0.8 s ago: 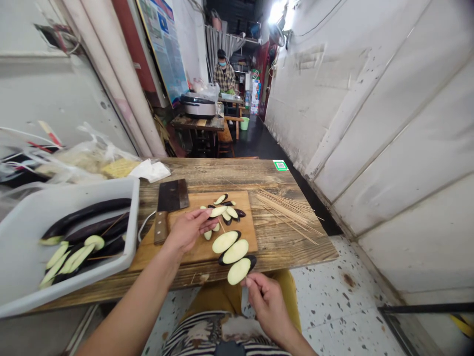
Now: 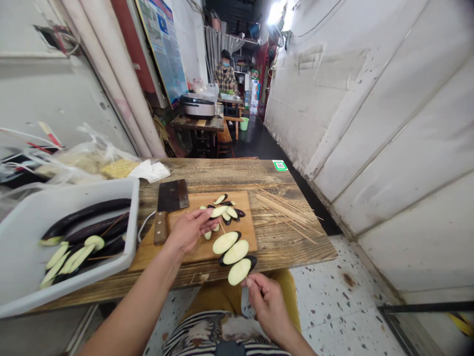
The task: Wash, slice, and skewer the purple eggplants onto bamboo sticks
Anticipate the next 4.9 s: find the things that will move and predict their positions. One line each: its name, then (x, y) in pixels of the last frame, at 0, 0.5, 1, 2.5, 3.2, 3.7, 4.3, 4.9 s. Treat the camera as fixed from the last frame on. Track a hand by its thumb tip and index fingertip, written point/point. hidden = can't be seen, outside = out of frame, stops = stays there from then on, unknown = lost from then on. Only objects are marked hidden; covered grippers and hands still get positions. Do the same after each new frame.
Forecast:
bamboo skewer with eggplant slices: (236, 252) (246, 252) (235, 254) (237, 252) (238, 253) (239, 255) (239, 251) (236, 243)
small eggplant slice: (218, 211) (211, 221) (217, 214) (225, 218) (226, 218) (224, 216) (225, 215) (228, 219)
left hand: (213, 212)/(215, 210) (208, 218)/(208, 218) (214, 215)/(214, 214) (221, 219)/(219, 220) (222, 218)/(222, 218) (219, 219)/(220, 218) (220, 218)/(220, 218) (224, 219)/(223, 219)
right hand: (248, 280)/(240, 289) (257, 278)/(250, 285) (247, 281)/(239, 289) (248, 279)/(242, 291) (250, 281)/(243, 291) (253, 286)/(244, 294) (254, 278)/(247, 290) (249, 266)/(241, 274)

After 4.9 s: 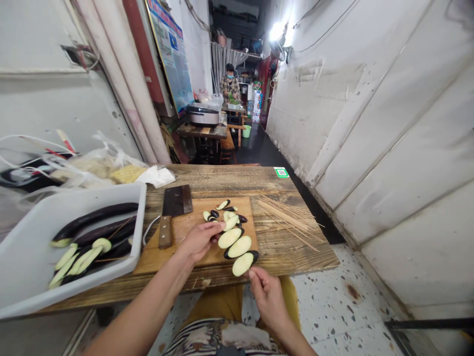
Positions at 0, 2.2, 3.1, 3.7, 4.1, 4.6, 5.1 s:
bamboo skewer with eggplant slices: (238, 247) (89, 247) stops
bamboo skewer: hidden hidden (244, 239) (238, 248) (239, 248) stops
oval eggplant slice: hidden (214, 225) (215, 228) (219, 225) (218, 210) (224, 214) (225, 215)
left hand: (227, 224)/(226, 224) (157, 246)/(164, 235) (213, 231)/(217, 219) (215, 227)/(219, 220) (214, 215)/(216, 210) (217, 217)/(219, 214) (218, 219)/(220, 214)
right hand: (251, 271)/(243, 279) (283, 226)/(285, 227) (252, 247)/(247, 244) (247, 260)/(241, 258) (246, 260)/(240, 257) (243, 261)/(234, 254) (243, 261)/(236, 253)

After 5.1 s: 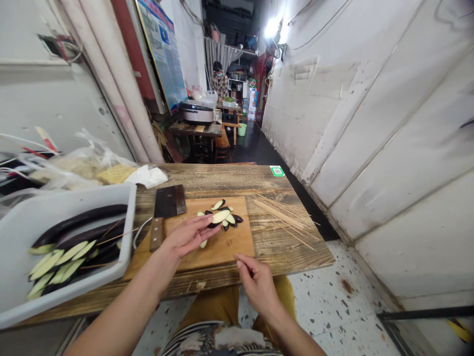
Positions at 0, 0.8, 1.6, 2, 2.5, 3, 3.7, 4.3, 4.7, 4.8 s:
bamboo skewer: (231, 247) (234, 249) (235, 250) (236, 251) (239, 259) (248, 244) (237, 255) stops
oval eggplant slice: (220, 217) (225, 224) (229, 223) (230, 229) (236, 245) (255, 255) (244, 271) stops
left hand: (212, 220)/(215, 215) (217, 227)/(219, 221) (222, 225)/(225, 220) (226, 230)/(228, 226) (233, 248)/(231, 245) (229, 222)/(232, 213) (221, 220)/(220, 218) (221, 220)/(219, 218) (222, 222)/(222, 220) (223, 222)/(223, 221)
right hand: (239, 263)/(231, 255) (239, 260)/(230, 260) (239, 263)/(231, 262) (238, 257)/(230, 261) (243, 268)/(236, 275) (256, 263)/(248, 271) (247, 281)/(239, 292) stops

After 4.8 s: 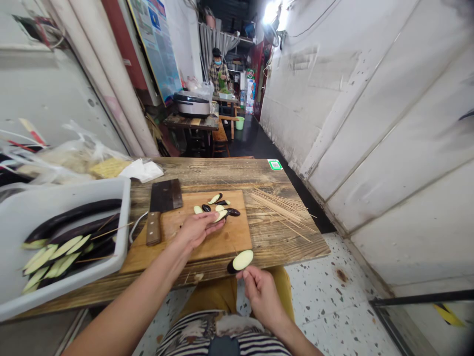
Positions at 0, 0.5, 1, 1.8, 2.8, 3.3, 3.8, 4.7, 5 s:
bamboo skewer: (234, 244) (233, 241) (238, 234) (243, 243) (234, 251) stops
oval eggplant slice: (241, 261) (241, 258) (241, 238) (248, 249) (242, 260) (242, 260) stops
narrow eggplant slice: (221, 216) (222, 217) (236, 230) (241, 241) (232, 252) stops
left hand: (220, 216)/(219, 214) (220, 218)/(221, 214) (235, 226)/(236, 225) (221, 216)/(223, 213) (216, 211)/(219, 203) (216, 213)/(219, 203) (213, 209)/(216, 206) (216, 212)/(219, 209) (218, 214)/(220, 211)
right hand: (244, 270)/(237, 282) (243, 267)/(235, 277) (242, 245)/(236, 254) (249, 258)/(243, 267) (245, 271)/(238, 283) (244, 271)/(239, 283) (245, 271)/(238, 283) (247, 270)/(242, 283) (248, 269)/(243, 281)

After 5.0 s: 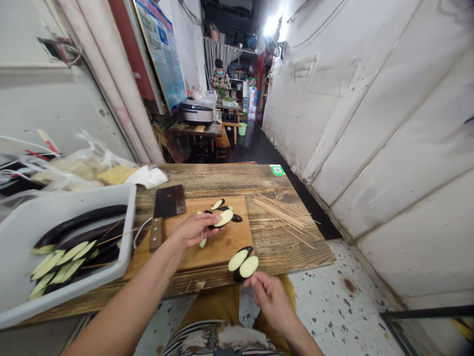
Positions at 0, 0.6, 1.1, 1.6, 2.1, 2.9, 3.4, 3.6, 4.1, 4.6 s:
bamboo skewer: (239, 258) (240, 257) (239, 240) (256, 245) (257, 247) (246, 251) (235, 260) stops
oval eggplant slice: (248, 267) (249, 263) (246, 248) (261, 253) (262, 255) (252, 260) (242, 269) stops
narrow eggplant slice: (238, 259) (240, 256) (238, 240) (255, 244) (255, 246) (245, 251) (233, 261) stops
thick eggplant slice: (223, 218) (226, 219) (236, 227) (253, 232) (254, 234) (242, 238) (229, 246) stops
small oval eggplant slice: (204, 225) (204, 225) (204, 225) (204, 225) (204, 225) (206, 225) (218, 220) (219, 219) stops
left hand: (221, 220)/(222, 217) (223, 221)/(223, 219) (231, 220)/(232, 221) (236, 222)/(245, 216) (235, 223)/(235, 218) (203, 226)/(203, 223) (217, 221)/(218, 221) stops
right hand: (251, 278)/(245, 290) (251, 274)/(246, 286) (248, 257)/(241, 265) (264, 262)/(257, 270) (263, 264)/(257, 272) (254, 270)/(248, 279) (245, 280)/(240, 291) stops

